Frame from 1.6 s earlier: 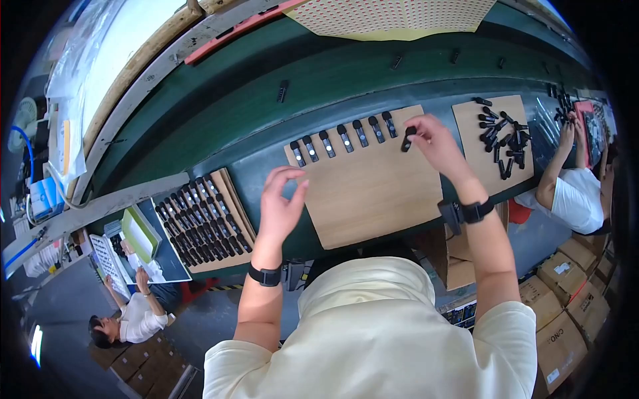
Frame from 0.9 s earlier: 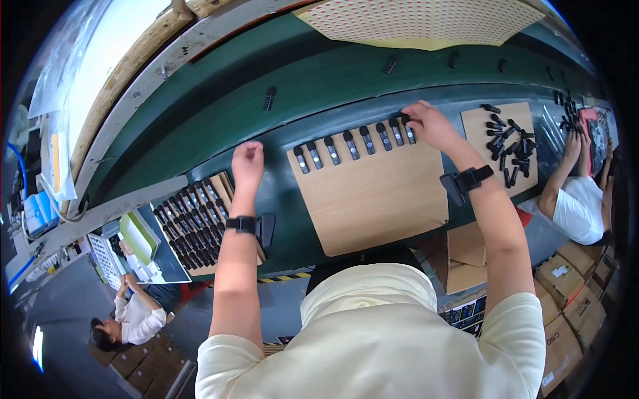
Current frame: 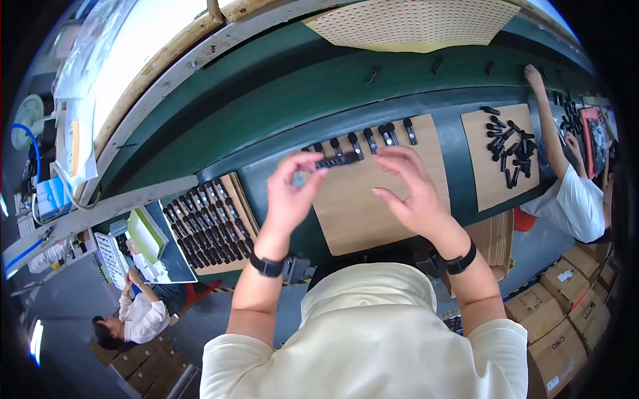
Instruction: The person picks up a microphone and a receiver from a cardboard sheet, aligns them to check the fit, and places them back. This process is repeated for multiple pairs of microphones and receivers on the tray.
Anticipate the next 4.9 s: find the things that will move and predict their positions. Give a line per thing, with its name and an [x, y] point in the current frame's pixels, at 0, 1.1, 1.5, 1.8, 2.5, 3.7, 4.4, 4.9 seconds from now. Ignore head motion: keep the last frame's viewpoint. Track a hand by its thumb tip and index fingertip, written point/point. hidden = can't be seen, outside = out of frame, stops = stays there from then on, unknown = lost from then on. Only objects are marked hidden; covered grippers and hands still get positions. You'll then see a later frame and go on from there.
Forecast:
black clip-on microphone: [336, 161] [373, 236] [409, 187] [426, 136] [420, 129] stops
black clip-on microphone: [371, 76] [371, 76] [371, 76] [371, 76] [371, 76] [371, 76] [262, 120] [351, 268]
black clip-on microphone: [437, 66] [437, 66] [437, 66] [437, 66] [437, 66] [403, 90] [418, 186] [414, 272]
left hand: [323, 171]/[318, 157] [361, 229]/[360, 213] [368, 237]/[376, 221] [344, 222]/[344, 208] [311, 191]/[312, 179] [269, 130]/[268, 129] [288, 123]/[282, 118] [354, 226]/[345, 212]
right hand: [380, 187]/[380, 163] [374, 220]/[369, 203] [408, 178]/[404, 163] [424, 129]/[422, 121] [411, 113]/[408, 101] [391, 112]/[389, 102] [425, 195]/[427, 182] [409, 216]/[412, 197]

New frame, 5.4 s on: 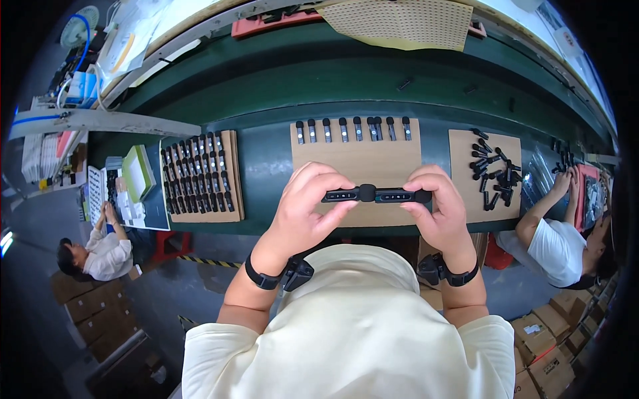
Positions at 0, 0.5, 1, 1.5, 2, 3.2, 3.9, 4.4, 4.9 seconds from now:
black clip-on microphone: [348, 195] [347, 229] [270, 257] [283, 181] [303, 164] [302, 155] stops
black clip-on microphone: [402, 196] [403, 222] [299, 247] [313, 183] [314, 164] [315, 155] stops
black clip-on microphone: [404, 84] [404, 84] [404, 84] [404, 84] [404, 84] [404, 84] [325, 85] [317, 82] [317, 121]
black clip-on microphone: [470, 89] [470, 89] [470, 89] [470, 89] [470, 89] [470, 89] [437, 89] [414, 90] [400, 146]
left hand: [350, 204]/[347, 187] [342, 219]/[348, 203] [297, 236]/[303, 225] [299, 182]/[299, 172] [311, 185]/[312, 178] [299, 142]/[298, 133] [323, 96]/[317, 88] [317, 93]/[310, 88] [323, 129]/[318, 119]
right hand: [399, 205]/[408, 187] [397, 218]/[409, 206] [325, 235]/[314, 223] [324, 186]/[323, 177] [326, 185]/[322, 179] [380, 161]/[372, 149] [415, 85]/[413, 77] [414, 96]/[417, 87] [398, 159]/[406, 147]

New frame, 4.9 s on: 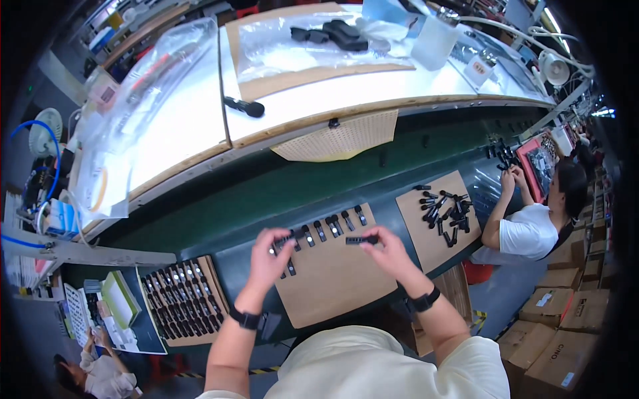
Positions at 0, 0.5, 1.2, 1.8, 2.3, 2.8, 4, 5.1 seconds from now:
black clip-on microphone: [287, 238] [278, 295] [325, 264] [346, 261] [322, 280] [306, 301] [303, 262] hidden
black clip-on microphone: [361, 240] [336, 276] [374, 242] [385, 244] [368, 261] [321, 297] [316, 258] hidden
black clip-on microphone: [382, 159] [382, 159] [382, 159] [382, 159] [382, 159] [382, 159] [382, 159] [303, 183]
left hand: [292, 243]/[285, 234] [280, 297]/[275, 290] [318, 272]/[312, 264] [338, 268]/[333, 260] [320, 285]/[318, 273] [312, 303]/[305, 289] [312, 281]/[312, 272] [300, 191]/[294, 188]
right hand: [362, 246]/[365, 234] [338, 284]/[340, 272] [373, 253]/[374, 240] [384, 252]/[384, 238] [367, 270]/[370, 254] [327, 299]/[317, 288] [328, 276]/[320, 270] [373, 161]/[367, 152]

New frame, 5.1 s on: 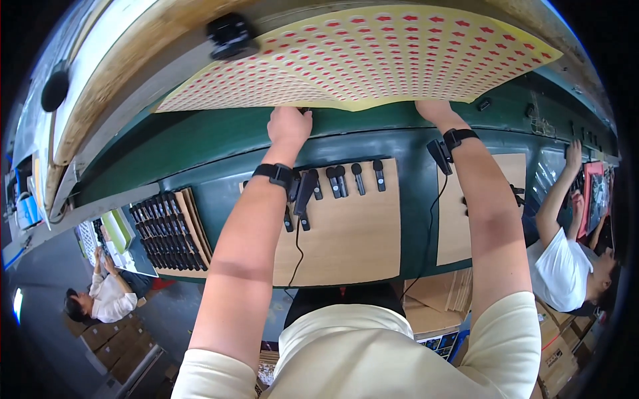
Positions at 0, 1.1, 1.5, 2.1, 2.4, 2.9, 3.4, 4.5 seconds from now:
black clip-on microphone: [303, 111] [260, 341] [229, 370] [227, 366] [237, 381] [291, 309] [317, 218] [317, 215]
black clip-on microphone: hidden [352, 290] [328, 327] [323, 335] [293, 343] [320, 296] [335, 214] [332, 215]
left hand: [307, 113]/[300, 109] [281, 315]/[268, 308] [257, 345]/[240, 346] [249, 341]/[239, 346] [262, 355]/[250, 360] [300, 292]/[298, 278] [324, 234]/[325, 226] [325, 235]/[326, 230]
right hand: [419, 93]/[413, 78] [345, 317]/[348, 309] [312, 354]/[311, 354] [312, 355]/[311, 366] [294, 351]/[286, 363] [323, 297]/[316, 288] [344, 231]/[341, 226] [393, 168]/[390, 154]

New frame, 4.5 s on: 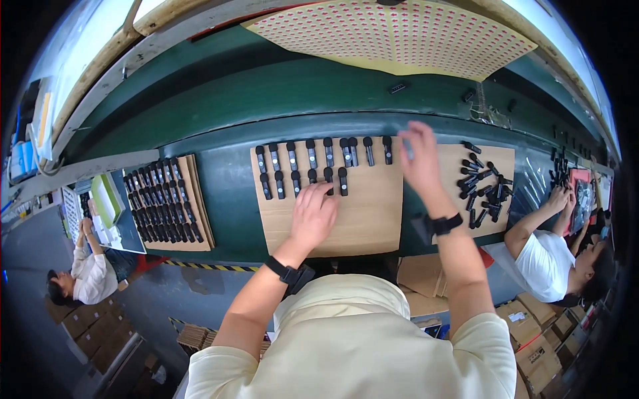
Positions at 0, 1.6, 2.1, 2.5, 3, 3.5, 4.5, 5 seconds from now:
black clip-on microphone: [398, 88] [353, 303] [342, 317] [327, 310] [358, 243] [364, 186] stops
black clip-on microphone: [467, 96] [467, 96] [467, 96] [467, 96] [467, 96] [467, 96] [467, 96] [402, 88]
left hand: [333, 205]/[336, 198] [342, 286]/[338, 275] [332, 289]/[329, 288] [330, 288]/[328, 283] [335, 250]/[338, 235] [326, 232]/[325, 220] [331, 221]/[328, 211] [325, 221]/[324, 208]
right hand: [401, 148]/[400, 134] [367, 288]/[373, 264] [352, 286]/[357, 270] [341, 270]/[342, 251] [357, 240]/[358, 229] [369, 203]/[364, 196] [400, 104]/[397, 90] [392, 95]/[389, 83]

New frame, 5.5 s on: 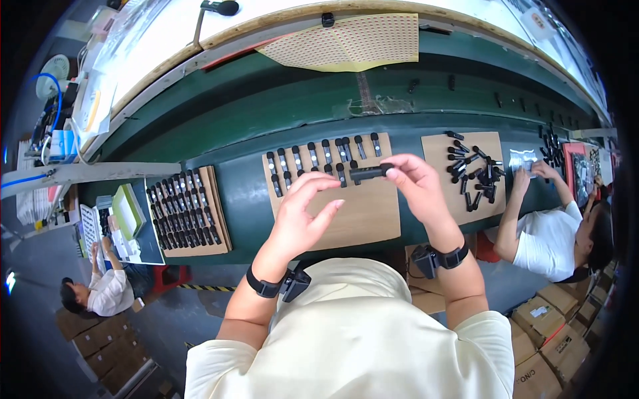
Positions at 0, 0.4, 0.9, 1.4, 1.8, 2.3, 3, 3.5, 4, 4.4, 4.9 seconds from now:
black clip-on microphone: [371, 173] [335, 253] [312, 276] [315, 260] [358, 201] [367, 174] stops
black clip-on microphone: [412, 86] [412, 86] [412, 86] [412, 86] [412, 86] [412, 86] [412, 86] [341, 82] [336, 122] [300, 247] [295, 292]
left hand: [338, 203]/[337, 186] [345, 225]/[343, 207] [340, 228]/[335, 217] [341, 232]/[337, 217] [337, 225]/[339, 208] [325, 216]/[323, 202] [326, 208]/[324, 195] [313, 209]/[311, 196] [320, 196]/[320, 181] [337, 218]/[333, 199] [340, 232]/[334, 219]
right hand: [386, 173]/[381, 163] [372, 218]/[369, 204] [350, 217]/[353, 201] [347, 211]/[341, 198] [373, 184]/[371, 173] [372, 173]/[372, 165] [368, 123]/[366, 114] [360, 88]/[358, 77] [379, 141]/[373, 138] [366, 210]/[364, 199] [352, 219]/[354, 200]

